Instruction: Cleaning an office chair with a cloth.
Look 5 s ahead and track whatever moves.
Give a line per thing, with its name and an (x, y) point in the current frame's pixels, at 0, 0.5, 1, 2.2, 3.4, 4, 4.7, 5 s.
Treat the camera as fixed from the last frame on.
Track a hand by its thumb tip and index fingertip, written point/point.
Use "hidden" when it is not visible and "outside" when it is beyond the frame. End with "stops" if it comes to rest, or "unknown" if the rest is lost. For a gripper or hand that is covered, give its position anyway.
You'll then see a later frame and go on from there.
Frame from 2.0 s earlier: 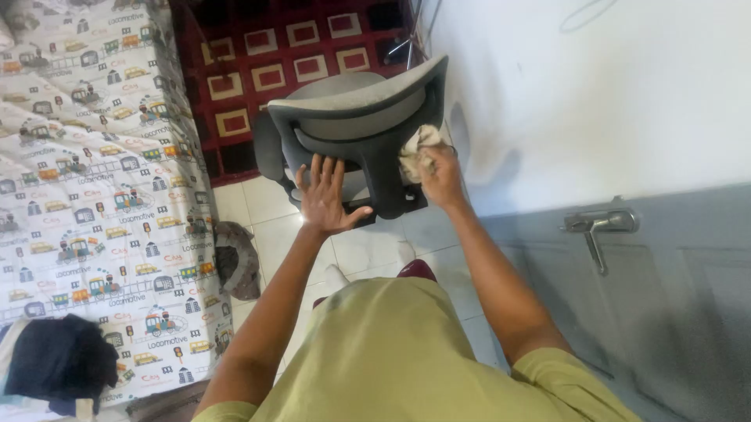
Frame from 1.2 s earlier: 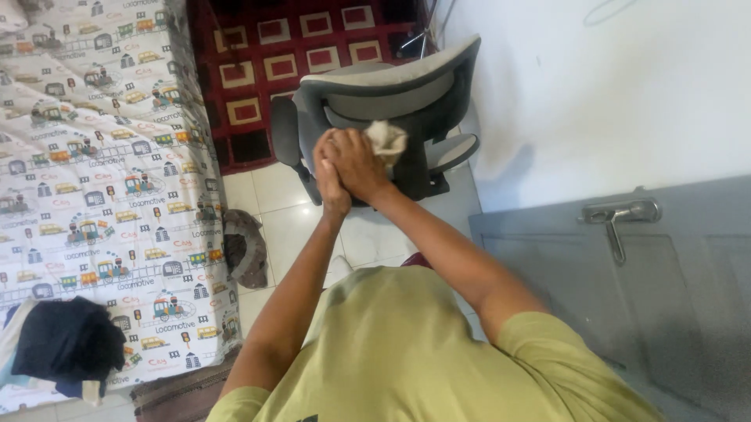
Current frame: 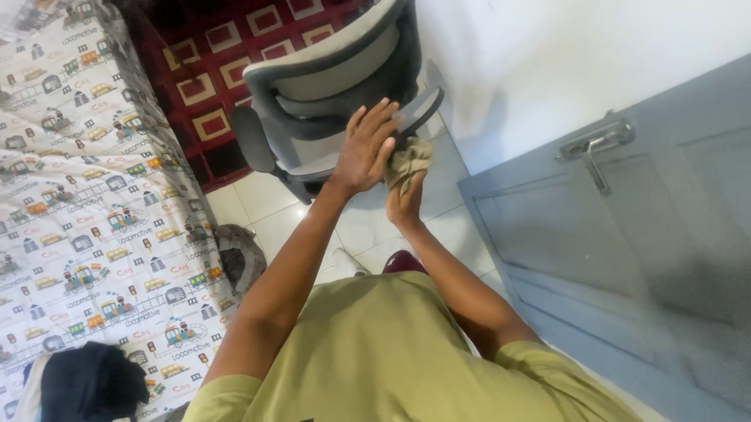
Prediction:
beige cleaning cloth: (408, 162) (433, 94) (405, 120) (369, 189) (405, 161) (398, 164) (371, 173) (377, 174)
gray and black office chair: (338, 103) (334, 99) (334, 86) (338, 105) (338, 105) (328, 110) (334, 103) (344, 105)
left hand: (391, 141)/(400, 118) (402, 128)/(402, 104) (395, 126)/(399, 97) (323, 157)/(334, 149) (305, 177)/(302, 170) (378, 180)/(375, 155) (359, 178)/(358, 158) (349, 173)/(357, 155)
right hand: (403, 173)/(414, 154) (444, 103)/(447, 83) (408, 122)/(409, 116) (351, 202)/(343, 194) (378, 181)/(387, 169) (392, 168)/(400, 156) (365, 184)/(365, 172) (360, 176)/(367, 166)

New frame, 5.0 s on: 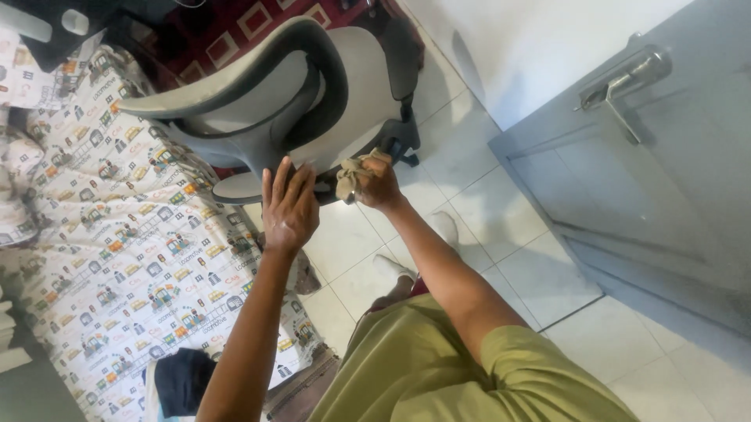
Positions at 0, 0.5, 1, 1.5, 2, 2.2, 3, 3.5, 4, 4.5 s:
beige cleaning cloth: (358, 175) (368, 171) (393, 96) (378, 152) (417, 89) (416, 123) (369, 114) (401, 117) (375, 123) (367, 112)
gray and black office chair: (287, 117) (283, 123) (284, 128) (346, 100) stops
left hand: (308, 191)/(313, 170) (311, 188)/(316, 165) (317, 190)/(324, 169) (348, 193)/(351, 166) (385, 177)/(404, 162) (377, 188)/(384, 175) (377, 184)/(356, 172) (381, 181)/(357, 169) (373, 191)/(353, 181) (394, 178)/(376, 158)
right hand: (341, 180)/(344, 170) (360, 180)/(362, 171) (396, 101)/(396, 98) (359, 169)/(361, 156) (406, 108)/(425, 92) (408, 144)/(416, 124) (373, 156)/(364, 146) (363, 175)/(353, 160) (392, 139)/(396, 116) (396, 162)/(400, 148)

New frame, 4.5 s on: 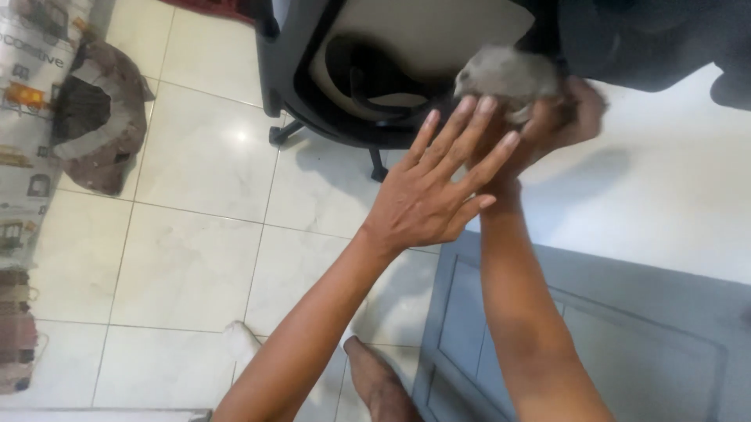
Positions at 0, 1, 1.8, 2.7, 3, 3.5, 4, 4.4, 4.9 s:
beige cleaning cloth: (507, 77) (474, 126) (461, 110) (426, 131) outside outside outside outside outside
left hand: (489, 202)/(505, 144) (484, 211)/(498, 159) (483, 186)/(479, 131) (437, 225)/(429, 163) (422, 171)/(355, 48) (354, 178)/(313, 63) (179, 3)/outside outside (130, 87)/(182, 51)
right hand: (446, 182)/(481, 171) (457, 147)/(485, 146) (427, 150)/(443, 142) (414, 156)/(440, 147) (366, 128)/(388, 112) (293, 61)/(342, 31) outside (244, 23)/outside outside

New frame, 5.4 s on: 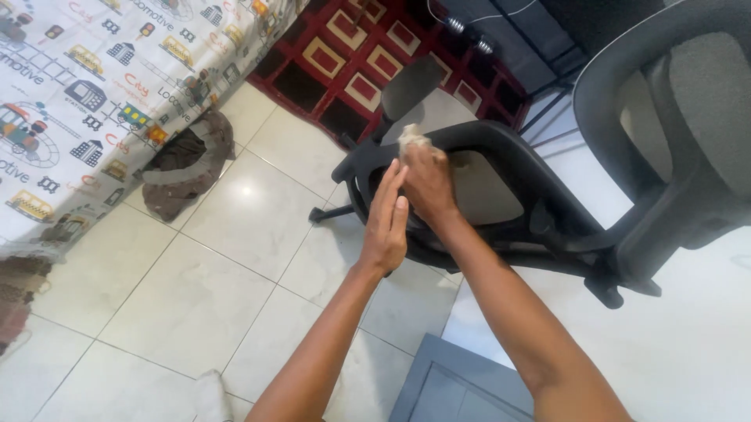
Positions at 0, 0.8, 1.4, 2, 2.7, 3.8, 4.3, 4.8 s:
beige cleaning cloth: (415, 143) (535, 179) (546, 198) (490, 199) (413, 179) (446, 178) (425, 180) (455, 235)
left hand: (398, 197)/(402, 168) (469, 170)/(487, 141) (427, 171)/(454, 167) (386, 205)/(388, 196) (374, 219)/(394, 200) (367, 213)/(377, 195) (422, 189)/(416, 157) (430, 241)/(436, 222)
right hand: (400, 175)/(398, 158) (502, 205)/(512, 180) (512, 204)/(541, 205) (498, 206)/(497, 203) (399, 196)/(401, 186) (450, 186)/(453, 173) (395, 196)/(404, 178) (431, 237)/(435, 226)

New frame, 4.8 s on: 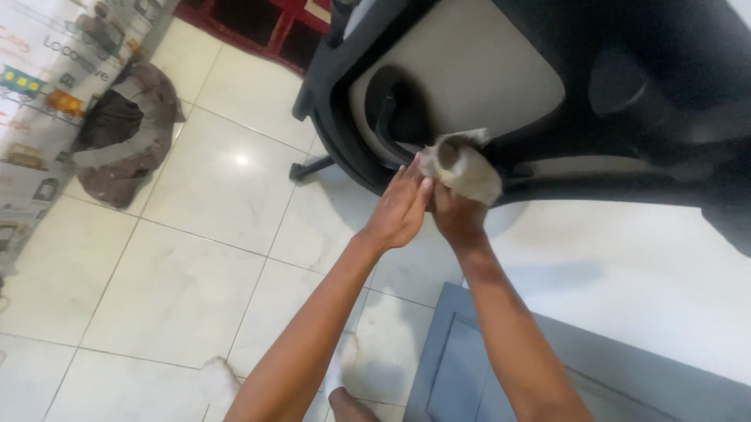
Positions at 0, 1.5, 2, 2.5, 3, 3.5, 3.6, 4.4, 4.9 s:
beige cleaning cloth: (464, 168) (377, 124) (393, 125) (374, 129) (425, 164) (424, 194) (426, 191) (412, 186) (422, 156)
left hand: (428, 183)/(433, 153) (376, 182)/(363, 152) (370, 169)/(358, 141) (359, 164)/(358, 142) (380, 197)/(374, 165) (412, 199)/(396, 166) (416, 210)/(402, 175) (400, 204)/(386, 174) (431, 211)/(420, 173)
right hand: (430, 176)/(434, 160) (384, 160)/(381, 138) (389, 152)/(398, 127) (369, 160)/(362, 142) (412, 178)/(410, 169) (393, 210)/(407, 187) (395, 204)/(404, 183) (395, 210)/(401, 188) (400, 200)/(410, 171)

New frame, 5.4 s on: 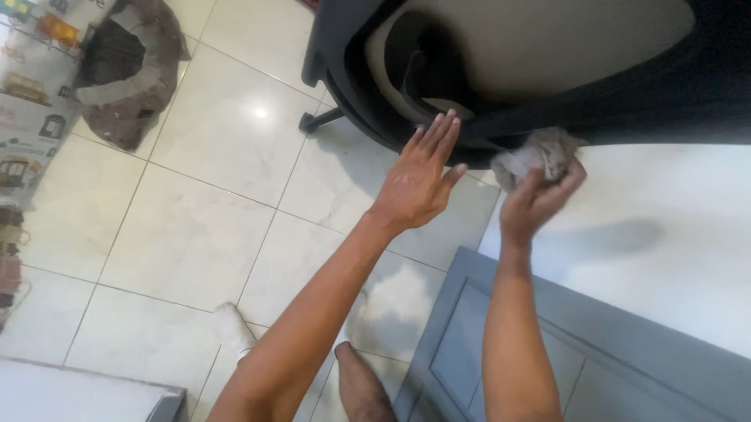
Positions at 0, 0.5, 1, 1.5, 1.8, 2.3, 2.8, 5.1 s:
beige cleaning cloth: (537, 158) (538, 153) (539, 147) (539, 142) (499, 141) (457, 144) (459, 128) (477, 145)
gray and black office chair: (510, 64) (517, 66) (516, 73) (506, 71) (509, 62) (490, 69) (491, 67) (463, 86)
left hand: (457, 171)/(452, 120) (483, 127)/(471, 93) (483, 131)/(472, 97) (485, 133)/(472, 96) (451, 145)/(449, 94) (399, 136)/(439, 99) (396, 128)/(434, 96) (461, 180)/(465, 144)
right hand: (537, 164)/(559, 151) (481, 157)/(484, 134) (473, 135)/(481, 134) (524, 154)/(550, 145) (445, 150)/(465, 152) (446, 156)/(478, 154) (432, 134)/(442, 125) (463, 177)/(460, 160)

